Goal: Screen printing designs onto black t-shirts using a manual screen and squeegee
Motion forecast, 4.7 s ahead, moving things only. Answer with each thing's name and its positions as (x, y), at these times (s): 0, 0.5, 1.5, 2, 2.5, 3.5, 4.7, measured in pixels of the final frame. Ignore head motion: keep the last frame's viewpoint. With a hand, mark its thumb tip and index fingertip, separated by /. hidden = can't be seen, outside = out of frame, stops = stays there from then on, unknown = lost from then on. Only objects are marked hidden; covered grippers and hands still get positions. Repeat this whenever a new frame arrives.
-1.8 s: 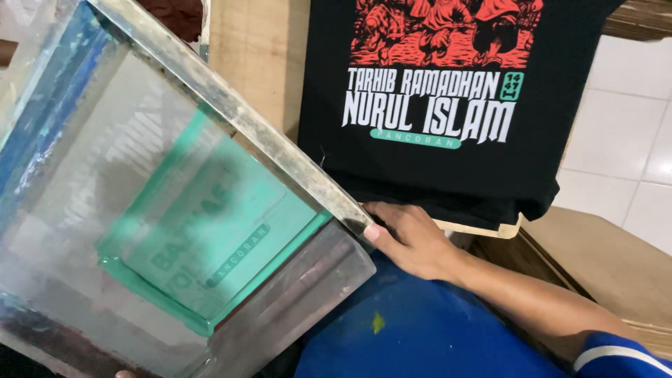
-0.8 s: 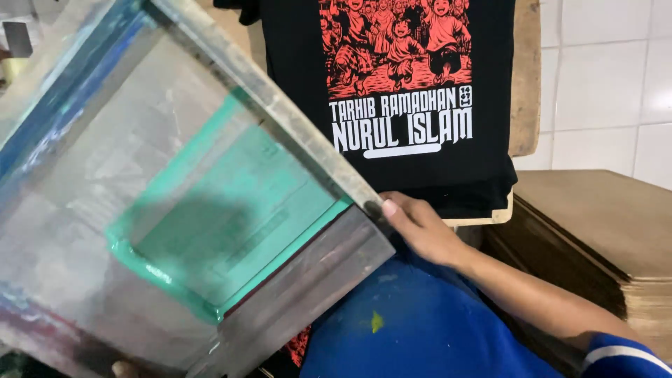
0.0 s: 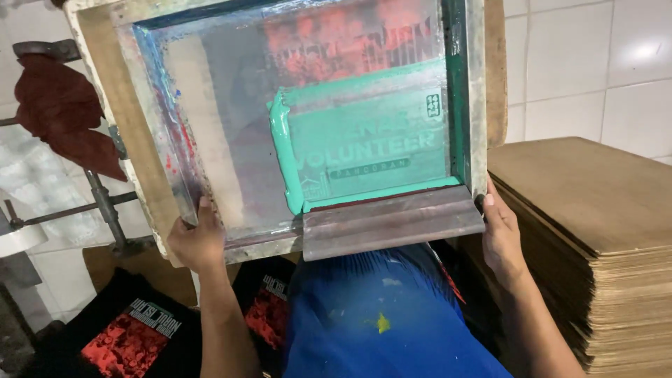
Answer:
screen printing frame with green ink: (304, 116) (309, 117) (309, 115) (312, 118) (319, 117) (316, 120) (310, 114)
left hand: (206, 202)/(209, 224) (199, 198)/(204, 222) (208, 198)/(211, 221) (206, 197)/(211, 217) (204, 197)/(205, 221) (204, 196)/(204, 219) (205, 203)/(192, 212)

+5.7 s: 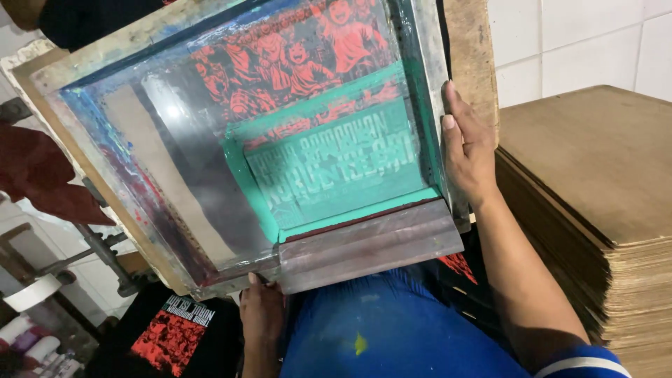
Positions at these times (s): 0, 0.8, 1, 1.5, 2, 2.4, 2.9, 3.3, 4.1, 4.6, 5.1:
screen printing frame with green ink: (262, 136) (266, 132) (265, 134) (263, 136) (279, 146) (276, 147) (279, 146) (279, 147) (275, 149) (275, 146) (270, 147)
left hand: (255, 277)/(270, 290) (252, 273)/(270, 275) (253, 272)/(271, 285) (254, 274)/(261, 259) (253, 273)/(273, 277) (250, 273)/(254, 248) (251, 272)/(256, 251) (252, 273)/(257, 253) (258, 271)/(264, 254) (263, 271)/(266, 257) (273, 267)/(273, 262)

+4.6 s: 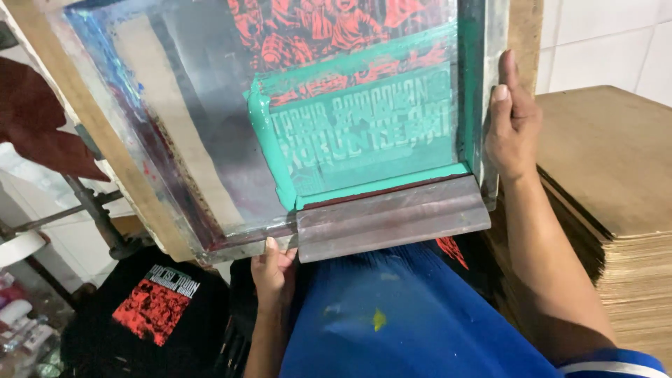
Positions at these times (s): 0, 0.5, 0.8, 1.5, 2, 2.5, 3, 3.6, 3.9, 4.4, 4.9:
screen printing frame with green ink: (299, 105) (293, 106) (299, 99) (308, 84) (311, 79) (296, 84) (285, 97) (278, 110) (282, 106) (296, 104) (305, 80)
dark wooden squeegee: (392, 218) (388, 221) (382, 228) (390, 174) (385, 118) (352, 154) (336, 55) (339, 67) (325, 97) (323, 145) (349, 163)
left hand: (271, 240)/(273, 227) (280, 237)/(280, 232) (282, 235)/(284, 232) (285, 231)/(283, 226) (292, 235)/(280, 224) (285, 236)/(274, 226) (270, 238)/(262, 227) (267, 239)/(251, 225) (267, 241)/(255, 228) (273, 239)/(268, 232) (287, 234)/(272, 221)
right hand: (502, 90)/(509, 58) (497, 90)/(508, 56) (484, 130)/(508, 95) (387, 190)/(385, 180) (386, 131)/(379, 116) (353, 153)/(342, 142) (355, 70)/(327, 47) (348, 77)/(325, 59) (321, 97)/(303, 96) (305, 155)/(296, 158) (344, 161)/(330, 166)

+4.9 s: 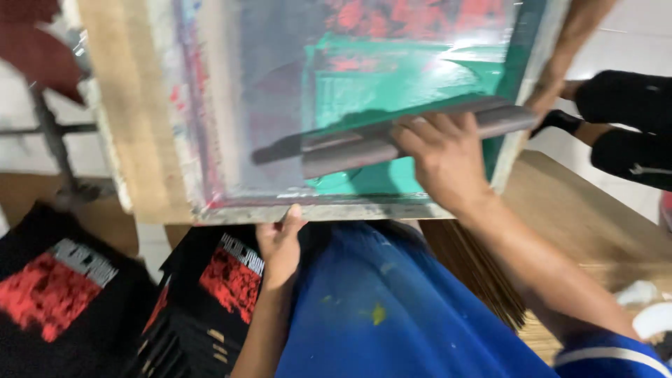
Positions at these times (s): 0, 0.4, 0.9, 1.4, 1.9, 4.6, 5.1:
screen printing frame with green ink: (357, 63) (352, 65) (358, 68) (359, 67) (354, 63) (90, 372) outside
dark wooden squeegee: (418, 139) (435, 73) (416, 188) (436, 93) (419, 197) (315, 355) outside
left hand: (297, 209)/(282, 194) (294, 209)/(280, 196) (298, 207)/(285, 197) (295, 209)/(283, 200) (295, 204)/(294, 210) outside unknown
right hand: (416, 134)/(397, 138) (438, 75)/(419, 69) (415, 184)/(402, 182) (440, 93)/(421, 85) (415, 196)/(403, 187) (454, 297)/(440, 285) (463, 318)/(439, 302)

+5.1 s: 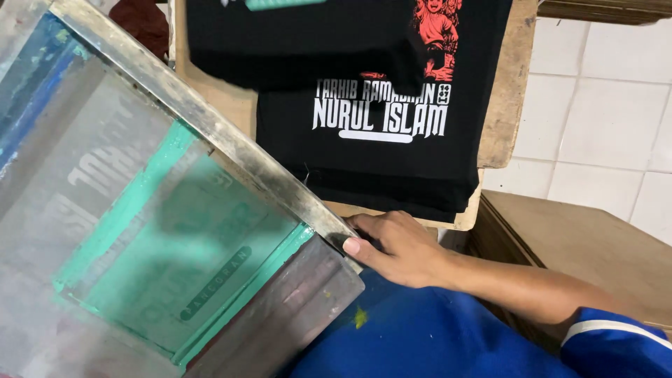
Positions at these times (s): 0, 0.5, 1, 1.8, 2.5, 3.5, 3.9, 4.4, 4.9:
screen printing frame with green ink: (126, 210) (200, 162) (351, 84) (354, 70) (362, 70) (364, 70) (362, 71) (354, 70) (366, 75)
dark wooden squeegee: (275, 320) (317, 270) (413, 185) (417, 178) (418, 175) (417, 174) (417, 175) stops
right hand: (346, 245)/(353, 246) (420, 181)/(412, 180) (535, 163)/(526, 151) (533, 153)/(542, 129) (526, 158)/(536, 137) (521, 152)/(531, 132) (522, 150)/(534, 132) (542, 166)/(550, 141) (528, 158)/(538, 139)

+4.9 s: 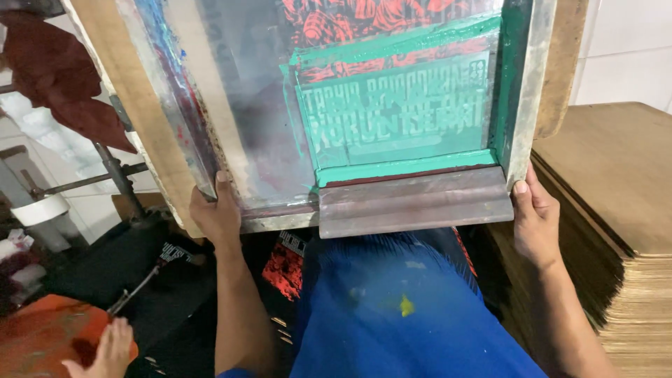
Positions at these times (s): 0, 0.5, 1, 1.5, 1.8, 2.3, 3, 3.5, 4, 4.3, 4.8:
screen printing frame with green ink: (341, 86) (336, 85) (336, 87) (331, 89) (324, 84) (333, 78) (329, 79) (342, 89) stops
left hand: (221, 177)/(206, 191) (221, 175)/(201, 189) (221, 177)/(193, 189) (225, 215)/(182, 229) (280, 220)/(281, 211) (290, 216)/(311, 208) (287, 219)/(297, 225) (287, 215)/(313, 197) (286, 218)/(300, 201) stops
right hand: (518, 183)/(521, 157) (518, 181)/(518, 153) (518, 182)/(517, 154) (545, 152)/(546, 133) (539, 94)/(549, 64) (535, 97)/(544, 67) (534, 99)/(542, 71) (540, 97)/(550, 69) (540, 97)/(551, 66) (542, 94)/(541, 107) (541, 95)/(547, 68)

